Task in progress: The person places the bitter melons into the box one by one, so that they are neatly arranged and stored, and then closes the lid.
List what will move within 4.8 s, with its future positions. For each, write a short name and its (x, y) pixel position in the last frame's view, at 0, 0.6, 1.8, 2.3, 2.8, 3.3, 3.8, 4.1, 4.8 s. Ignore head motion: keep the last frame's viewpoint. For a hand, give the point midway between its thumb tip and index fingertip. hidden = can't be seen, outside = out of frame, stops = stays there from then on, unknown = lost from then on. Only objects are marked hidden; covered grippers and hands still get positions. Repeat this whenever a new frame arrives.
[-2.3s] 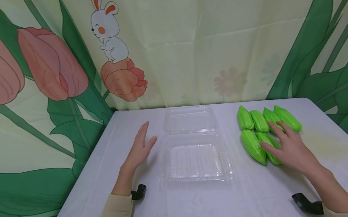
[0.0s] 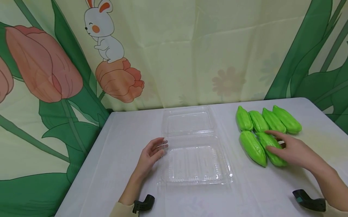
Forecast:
green bitter melon: (271, 149) (262, 139) (204, 150) (188, 156) (178, 157) (174, 162) stops
right hand: (269, 140) (259, 130) (202, 141) (187, 149) (178, 150) (174, 156) (172, 158) (172, 158) (181, 147)

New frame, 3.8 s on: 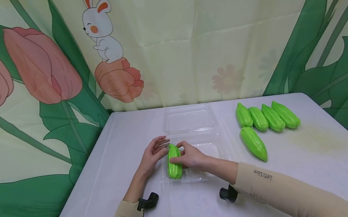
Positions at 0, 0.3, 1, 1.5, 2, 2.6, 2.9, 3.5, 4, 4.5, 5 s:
right hand: (174, 156) (174, 156) (183, 144) (192, 137) (211, 127) (239, 118) (248, 118) (254, 125) (254, 132) (254, 133) (252, 129)

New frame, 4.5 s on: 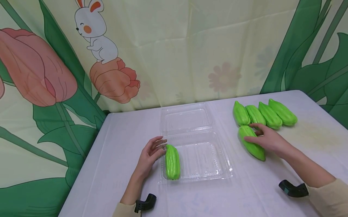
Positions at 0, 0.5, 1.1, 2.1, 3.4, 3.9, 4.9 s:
green bitter melon: (251, 142) (250, 139) (232, 131) (195, 148) (186, 159) stops
right hand: (251, 132) (249, 127) (233, 120) (195, 139) (188, 152) (189, 151) (197, 136)

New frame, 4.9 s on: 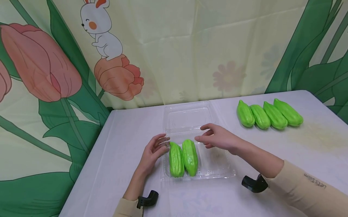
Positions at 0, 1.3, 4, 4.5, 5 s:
right hand: (200, 134) (258, 98) unknown

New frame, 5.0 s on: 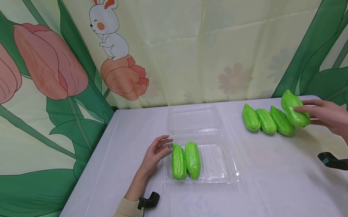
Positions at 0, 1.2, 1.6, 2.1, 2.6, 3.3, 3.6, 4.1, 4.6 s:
green bitter melon: hidden (239, 125) (225, 136) (210, 148) (208, 153) (207, 157) stops

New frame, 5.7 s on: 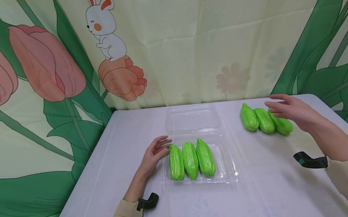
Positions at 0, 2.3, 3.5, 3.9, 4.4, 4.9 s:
green bitter melon: (281, 122) (284, 116) (224, 130) (202, 141) (188, 149) (183, 153)
right hand: (273, 100) (290, 110) (227, 125) (205, 136) (191, 146) (188, 149)

